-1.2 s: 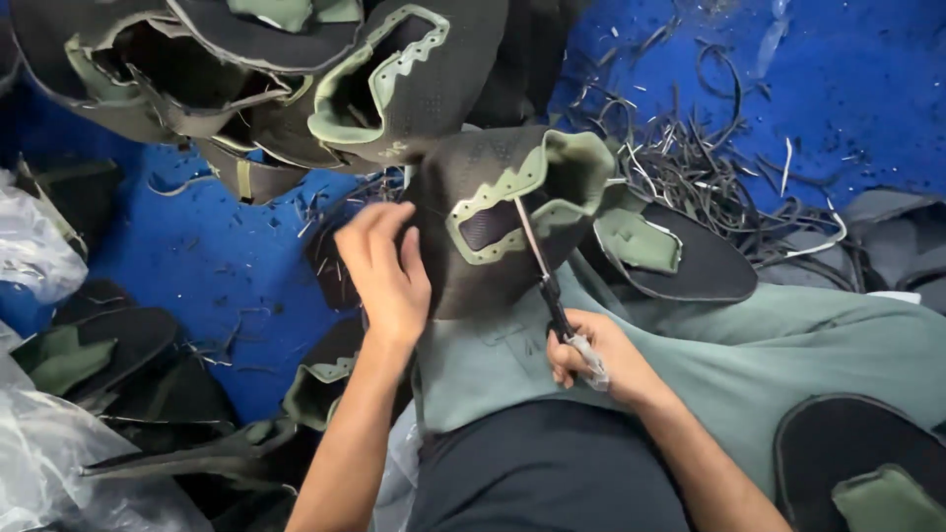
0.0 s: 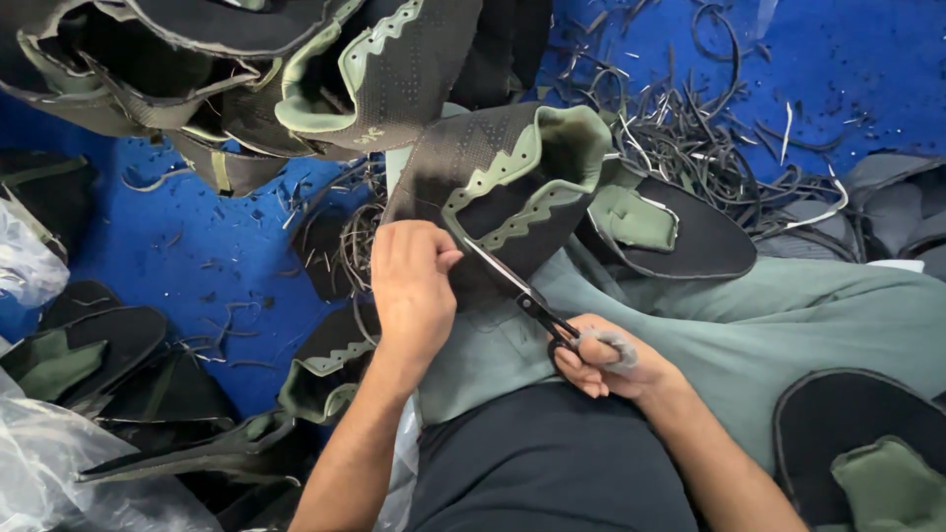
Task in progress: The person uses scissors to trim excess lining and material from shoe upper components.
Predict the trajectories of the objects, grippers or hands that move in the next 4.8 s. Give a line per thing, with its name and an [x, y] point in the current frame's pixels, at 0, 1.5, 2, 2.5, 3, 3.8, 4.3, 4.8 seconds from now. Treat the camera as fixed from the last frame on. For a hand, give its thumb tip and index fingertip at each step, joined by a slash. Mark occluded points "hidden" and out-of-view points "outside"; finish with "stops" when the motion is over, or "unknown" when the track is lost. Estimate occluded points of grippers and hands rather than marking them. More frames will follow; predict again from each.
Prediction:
black-handled scissors: [529, 301] [601, 320] [531, 309] [527, 301] [503, 288] [490, 277] [494, 268] [630, 272]
black shoe upper with green lining: [495, 199] [467, 182] [472, 177] [474, 176] [479, 174] [478, 182] [482, 184] [493, 148]
left hand: [456, 253]/[445, 246] [442, 291]/[454, 277] [441, 257]/[430, 212] [427, 237]/[420, 236] [418, 230]/[410, 227] [369, 212]/[370, 216] [396, 217]/[374, 195] [387, 236]/[369, 219]
right hand: [600, 344]/[581, 366] [639, 404]/[594, 387] [599, 380]/[559, 384] [594, 359]/[555, 369] [558, 338]/[551, 361] [520, 330]/[537, 347] [603, 303]/[520, 359] [677, 344]/[618, 370]

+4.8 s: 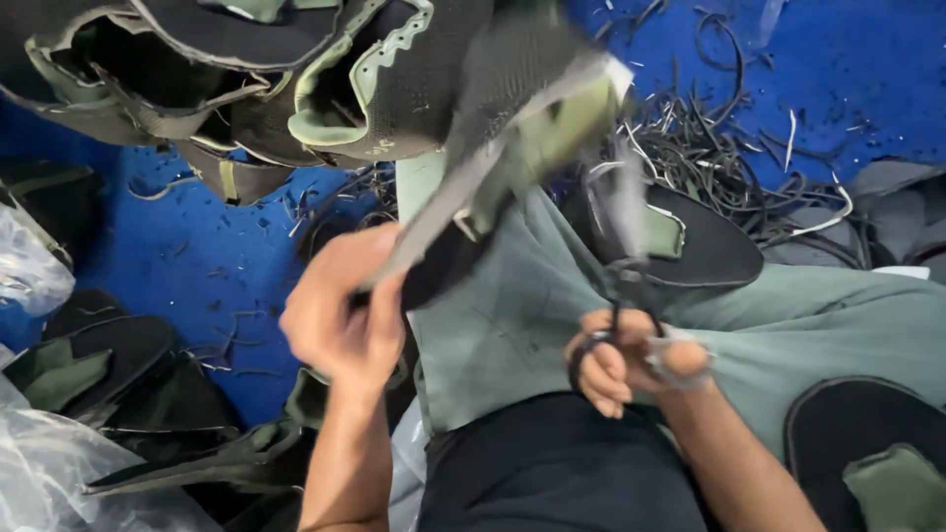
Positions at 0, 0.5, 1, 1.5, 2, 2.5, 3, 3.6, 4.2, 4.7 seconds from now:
black-handled scissors: [631, 275] [621, 275] [625, 217] [794, 263] [853, 244] [845, 240] [634, 240] [575, 267] [592, 277] [554, 293]
black shoe upper with green lining: [495, 155] [480, 187] [523, 184] hidden hidden hidden hidden hidden hidden hidden
black shoe upper with green lining: [680, 236] [680, 236] [680, 236] [680, 236] [663, 241] [608, 85] [470, 229] [489, 209] [517, 194] [530, 194]
left hand: [394, 240]/[377, 224] [452, 286]/[427, 241] [485, 204]/[451, 171] outside [656, 263]/[654, 245] [586, 157]/[572, 133] [476, 294]/[511, 267] [473, 307]/[454, 291] [514, 236]/[504, 221] [498, 218]/[494, 214]
right hand: [679, 344]/[622, 372] [627, 333]/[607, 350] [586, 273]/[613, 280] [772, 245]/[733, 258] [805, 250]/[769, 254] [777, 243]/[747, 255] [597, 296]/[609, 295] [559, 325]/[572, 328] [617, 330]/[605, 350] [604, 335]/[570, 348]

